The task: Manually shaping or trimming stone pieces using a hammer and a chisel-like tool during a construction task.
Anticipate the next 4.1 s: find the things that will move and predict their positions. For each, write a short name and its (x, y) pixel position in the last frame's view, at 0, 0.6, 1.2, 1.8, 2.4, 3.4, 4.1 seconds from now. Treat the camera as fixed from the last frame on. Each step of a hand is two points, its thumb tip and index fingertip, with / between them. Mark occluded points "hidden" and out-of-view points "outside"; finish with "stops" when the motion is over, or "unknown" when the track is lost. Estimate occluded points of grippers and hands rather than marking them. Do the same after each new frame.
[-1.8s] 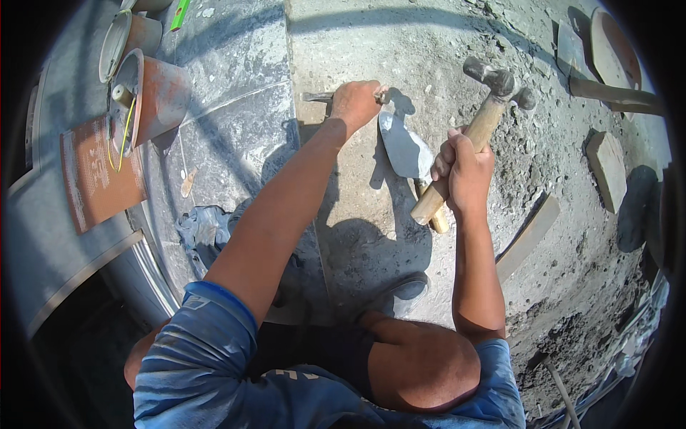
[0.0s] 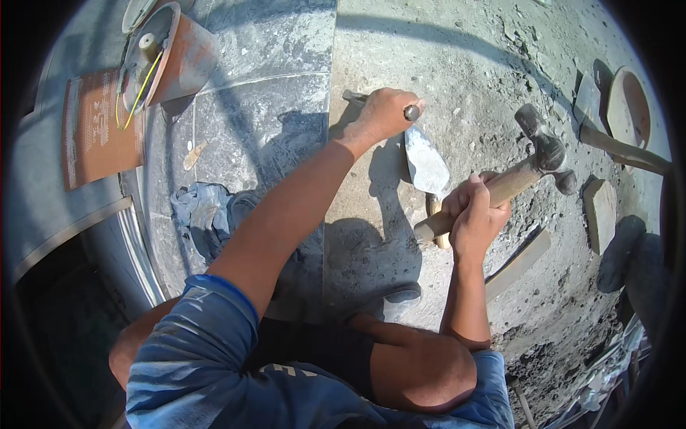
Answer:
wooden-handled ball-peen hammer: (508, 184) (433, 166) (492, 207) (459, 187) (434, 196) (465, 225) (502, 212)
steel chisel: (377, 103) (364, 108) (375, 115) (368, 120) (372, 130) (376, 144) (406, 273)
left hand: (424, 104)/(406, 108) (413, 113)/(399, 115) (418, 115)/(403, 119) (408, 118)/(391, 122) (412, 134)/(402, 134) (411, 145)/(398, 147) (410, 277)/(402, 273)
right hand: (463, 175)/(465, 181) (418, 183)/(421, 188) (450, 191)/(450, 200) (435, 195)/(437, 199) (423, 205)/(425, 210) (428, 220)/(430, 219) (495, 216)/(506, 218)

